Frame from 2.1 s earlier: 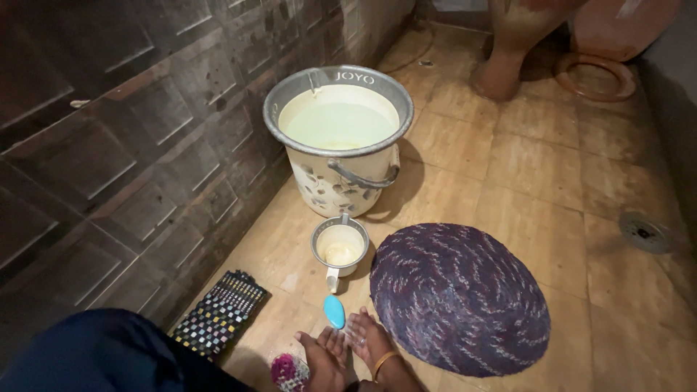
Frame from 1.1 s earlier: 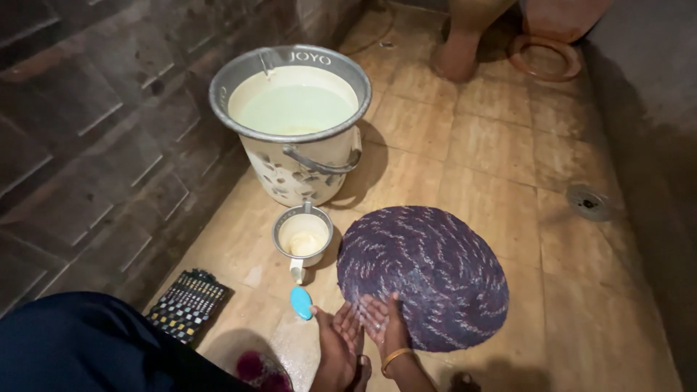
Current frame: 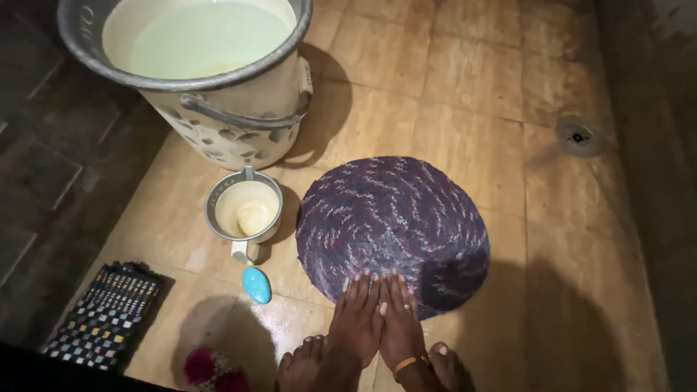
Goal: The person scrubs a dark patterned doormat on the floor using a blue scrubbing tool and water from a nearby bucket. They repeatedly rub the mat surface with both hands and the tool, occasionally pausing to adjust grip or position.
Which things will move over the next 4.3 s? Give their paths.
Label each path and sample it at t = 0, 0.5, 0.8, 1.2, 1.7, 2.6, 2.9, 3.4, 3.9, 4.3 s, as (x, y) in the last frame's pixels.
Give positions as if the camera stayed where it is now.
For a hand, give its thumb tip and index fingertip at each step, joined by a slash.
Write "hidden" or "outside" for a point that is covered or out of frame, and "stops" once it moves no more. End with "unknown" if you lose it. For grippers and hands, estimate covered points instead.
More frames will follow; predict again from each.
left hand: (380, 308)/(376, 278) (384, 285)/(375, 254) (390, 260)/(381, 231) (395, 228)/(386, 202) (384, 219)/(378, 193) (374, 213)/(372, 185) (361, 193)/(355, 168) (362, 214)/(353, 186) (363, 220)/(352, 190) (361, 221)/(352, 191)
right hand: (383, 306)/(384, 277) (382, 285)/(384, 254) (386, 265)/(389, 234) (389, 233)/(394, 205) (419, 242)/(438, 213) (401, 221)/(406, 189) (425, 218)/(444, 188) (422, 237)/(440, 203) (427, 251)/(440, 238) (434, 251)/(440, 250)

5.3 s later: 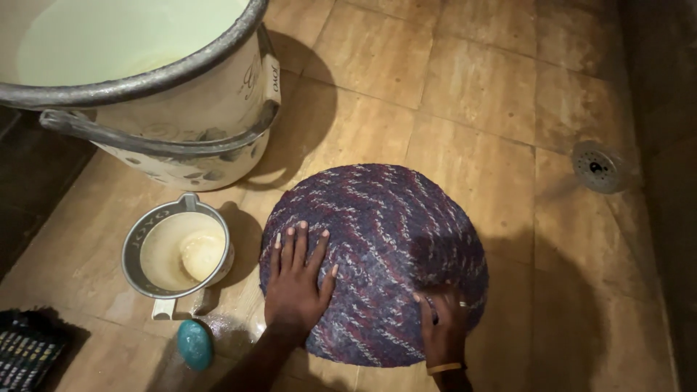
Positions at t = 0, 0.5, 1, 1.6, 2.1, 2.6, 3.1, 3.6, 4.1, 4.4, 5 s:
left hand: (333, 269)/(323, 231) (334, 271)/(324, 233) (334, 271)/(325, 233) (334, 270)/(324, 232) (335, 269)/(322, 232) (353, 262)/(338, 223) (351, 288)/(352, 251) (349, 271)/(333, 234) (359, 241)/(345, 205) (361, 239)/(352, 204) (357, 295)/(359, 258)
right hand: (422, 299)/(422, 293) (417, 316)/(413, 281) (424, 294)/(447, 267) (412, 295)/(430, 265) (422, 291)/(452, 267) (375, 263)/(396, 230) (360, 291)/(369, 258) (406, 288)/(430, 261) (413, 239)/(438, 216) (377, 242)/(393, 213) (369, 306)/(383, 271)

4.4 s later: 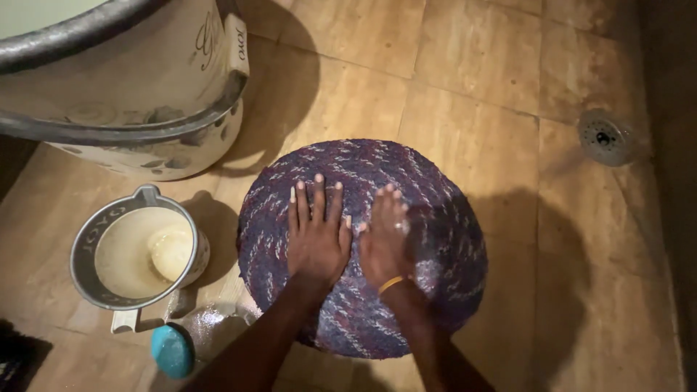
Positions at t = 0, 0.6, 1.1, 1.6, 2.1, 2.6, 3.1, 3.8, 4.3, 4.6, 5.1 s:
left hand: (348, 221)/(337, 183) (344, 283)/(346, 243) (308, 231)/(272, 195) (338, 184)/(309, 152) (353, 183)/(349, 147) (352, 190)/(353, 155) (364, 258)/(369, 220) (332, 281)/(317, 244) (294, 243)/(277, 210) stops
right hand: (366, 224)/(384, 192) (358, 293)/(373, 255) (416, 267)/(445, 238) (416, 207)/(444, 182) (356, 225)/(370, 187) (369, 290)/(387, 246) (390, 282)/(402, 239) (356, 295)/(360, 246) (317, 263)/(313, 220) (349, 236)/(351, 209) (414, 255)/(439, 228)

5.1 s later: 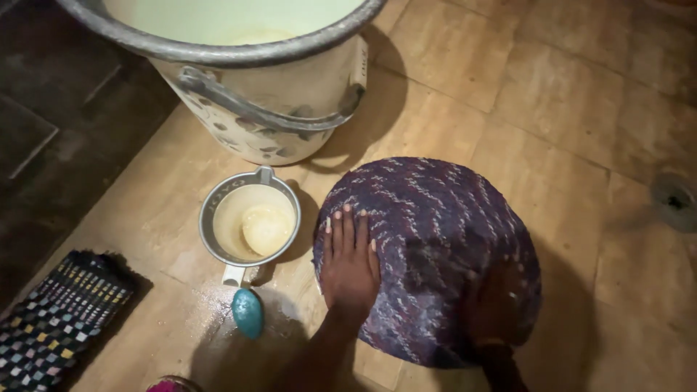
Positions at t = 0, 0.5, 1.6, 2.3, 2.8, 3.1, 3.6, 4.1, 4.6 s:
left hand: (371, 245)/(361, 213) (379, 250)/(365, 217) (432, 205)/(420, 170) (436, 220)/(450, 190) (403, 206)/(393, 172) (381, 229)/(363, 195) (459, 299)/(447, 262) (478, 351)/(464, 307) (481, 320)/(475, 276)
right hand: (471, 278)/(499, 257) (395, 296)/(416, 259) (465, 221)/(499, 201) (448, 225)/(467, 192) (479, 255)/(520, 230) (464, 281)/(517, 257) (446, 295)/(489, 258) (459, 295)/(489, 256) (459, 295)/(489, 258)

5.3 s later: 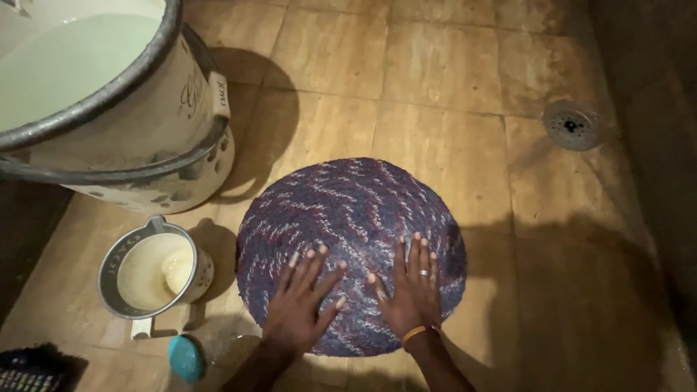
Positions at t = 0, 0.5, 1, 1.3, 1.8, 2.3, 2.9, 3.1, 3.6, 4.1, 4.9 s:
left hand: (337, 299)/(338, 261) (303, 249)/(276, 219) (325, 293)/(331, 251) (327, 284)/(322, 246) (321, 236)/(323, 204) (284, 229)/(255, 202) (277, 248)/(239, 226) (275, 249)/(242, 227) (256, 254)/(248, 228) (244, 253)/(250, 225) (261, 252)/(253, 226)
right hand: (371, 275)/(404, 236) (356, 302)/(356, 259) (352, 301)/(347, 257) (332, 281)/(334, 238) (339, 233)/(337, 196) (385, 229)/(396, 197) (395, 265)/(423, 236) (356, 267)/(383, 232) (290, 269)/(294, 227) (267, 312)/(263, 273) (366, 243)/(367, 210)

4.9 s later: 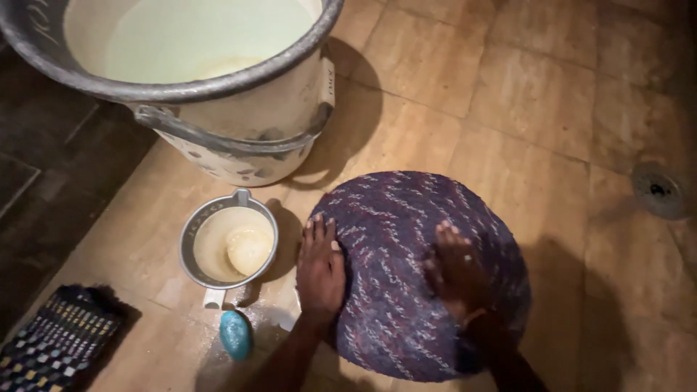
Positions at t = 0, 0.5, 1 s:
left hand: (334, 247)/(329, 220) (350, 254)/(335, 224) (356, 259)/(338, 225)
right hand: (432, 262)/(440, 229) (469, 293)/(504, 269) (388, 304)/(417, 273)

